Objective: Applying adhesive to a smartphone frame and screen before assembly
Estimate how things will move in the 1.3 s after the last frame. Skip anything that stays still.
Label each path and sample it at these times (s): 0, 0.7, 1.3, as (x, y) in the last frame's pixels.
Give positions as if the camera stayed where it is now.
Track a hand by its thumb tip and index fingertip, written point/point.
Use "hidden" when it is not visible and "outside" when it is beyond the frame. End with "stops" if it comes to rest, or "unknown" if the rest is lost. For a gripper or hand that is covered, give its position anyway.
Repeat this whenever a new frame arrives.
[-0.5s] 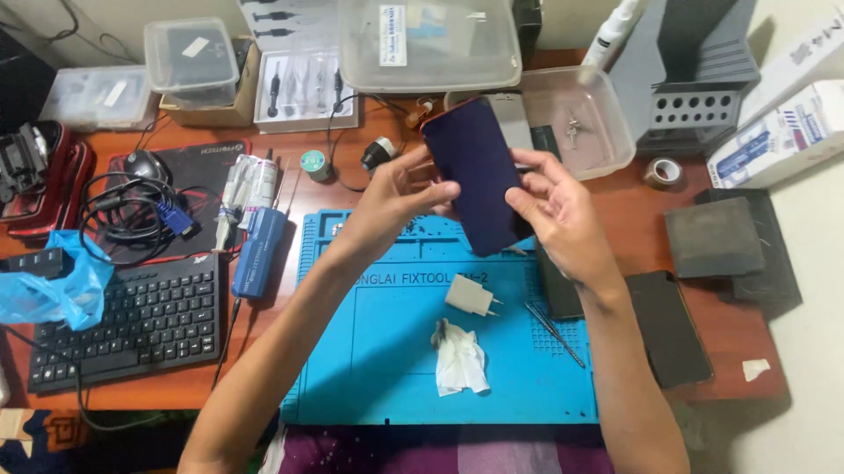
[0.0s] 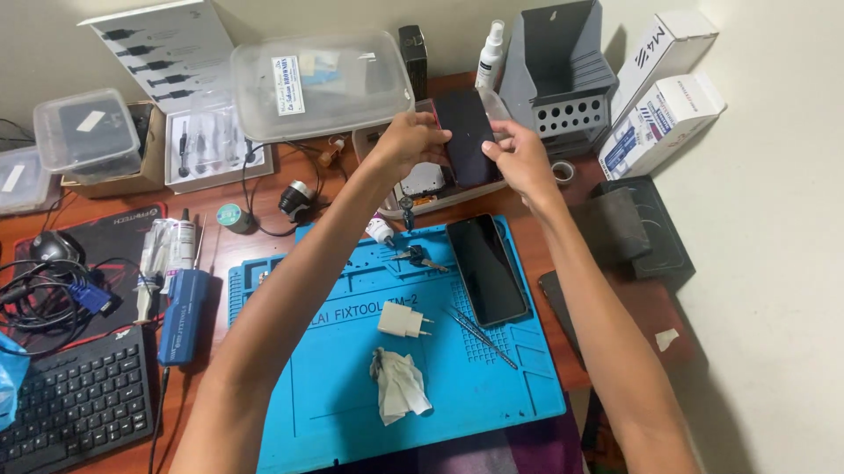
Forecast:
left hand: (453, 133)/(449, 121) (477, 118)/(445, 118) (395, 113)/(376, 136)
right hand: (485, 144)/(488, 126) (486, 154)/(492, 142) (440, 155)/(437, 161)

